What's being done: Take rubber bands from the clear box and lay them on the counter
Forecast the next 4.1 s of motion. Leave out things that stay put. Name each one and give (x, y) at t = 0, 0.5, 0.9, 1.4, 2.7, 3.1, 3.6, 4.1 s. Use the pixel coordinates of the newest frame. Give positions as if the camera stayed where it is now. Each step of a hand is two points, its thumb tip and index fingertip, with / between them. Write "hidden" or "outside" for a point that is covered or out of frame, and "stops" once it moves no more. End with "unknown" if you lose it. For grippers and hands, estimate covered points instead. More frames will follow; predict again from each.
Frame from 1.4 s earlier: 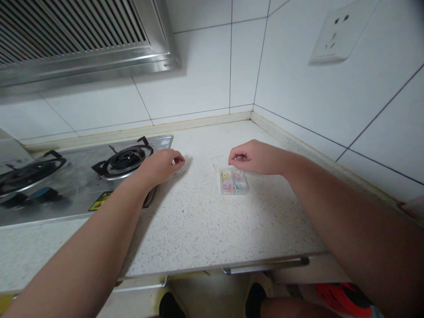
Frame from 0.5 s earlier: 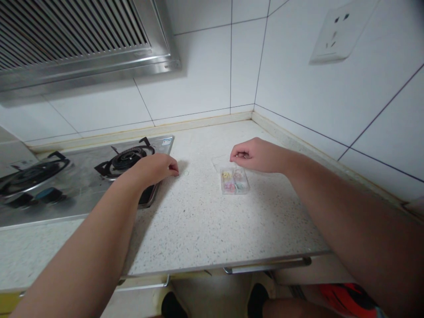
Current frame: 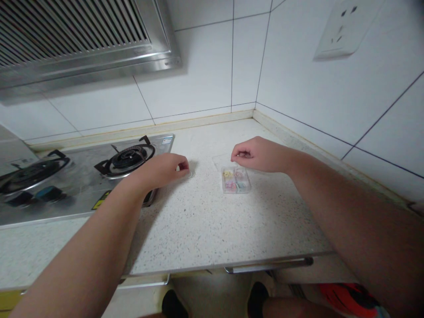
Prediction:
pale blue-green rubber band: (191, 173) (203, 175) (214, 171) (218, 167) (220, 164) (220, 160) (222, 167) (220, 167)
left hand: (187, 171)/(186, 173) (198, 173)/(198, 174) (210, 169)/(209, 170) (213, 168)/(213, 168) (214, 170)/(215, 169) (213, 167)/(215, 160) (215, 171)/(221, 170) (214, 168)/(218, 168)
right hand: (236, 161)/(237, 165) (235, 163)/(233, 166) (227, 168)/(229, 172) (222, 170)/(225, 172) (223, 162)/(226, 164) (224, 161)/(226, 162) (224, 165)/(225, 168) (224, 169)/(224, 169)

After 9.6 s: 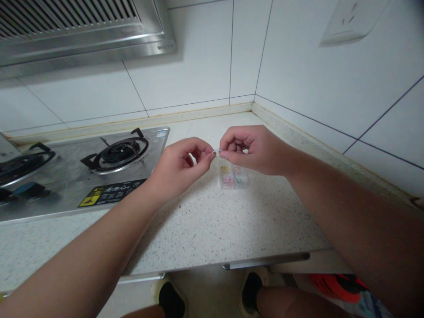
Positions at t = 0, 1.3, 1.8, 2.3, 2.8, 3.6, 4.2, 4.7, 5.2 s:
pale blue-green rubber band: (217, 152) (218, 154) (217, 152) (216, 152) (217, 153) (217, 153) (218, 159) (219, 161) (217, 153)

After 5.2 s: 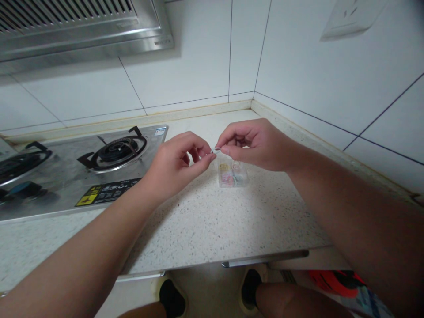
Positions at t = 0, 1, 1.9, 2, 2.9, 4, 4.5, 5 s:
left hand: (212, 157)/(208, 158) (215, 158)/(210, 159) (215, 157)/(211, 158) (214, 157)/(211, 158) (216, 159)/(210, 161) (214, 158)/(213, 158) (215, 158)/(211, 160) (211, 147)/(211, 157)

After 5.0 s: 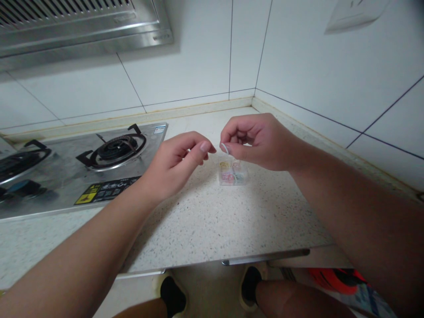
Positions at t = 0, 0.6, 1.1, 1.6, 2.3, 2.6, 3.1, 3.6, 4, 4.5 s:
pale blue-green rubber band: (225, 148) (232, 141) (236, 137) (231, 132) (233, 161) (235, 172) (238, 177) (244, 192) (243, 192) hidden
left hand: (212, 144)/(212, 155) (215, 146)/(213, 157) (217, 149)/(214, 160) (216, 151)/(212, 161) (201, 146)/(202, 154) (197, 147)/(198, 155) (192, 149)/(192, 156) (190, 150)/(189, 157) (194, 152)/(193, 159) (195, 153)/(193, 159)
right hand: (219, 151)/(226, 150) (220, 142)/(226, 144) (224, 139)/(229, 140) (223, 138)/(234, 139) (235, 162)/(237, 163) (240, 172)/(241, 174) (240, 172)/(246, 175) (238, 176)/(236, 175) (244, 190)/(241, 194) (242, 183)/(238, 186)

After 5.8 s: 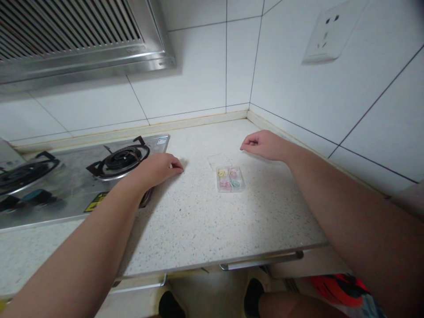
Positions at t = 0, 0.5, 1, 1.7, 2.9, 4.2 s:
pale yellow rubber band: hidden hidden (190, 161) (199, 157) (212, 141) (221, 148)
left hand: (182, 170)/(181, 171) (184, 164)/(181, 167) (191, 156)/(190, 160) (200, 151)/(199, 152) (214, 132)/(213, 136) (222, 148)/(221, 151)
right hand: (242, 150)/(243, 152) (243, 150)/(244, 153) (242, 151)/(243, 154) (240, 153)/(242, 156) (234, 147)/(233, 151) (223, 150)/(226, 153)

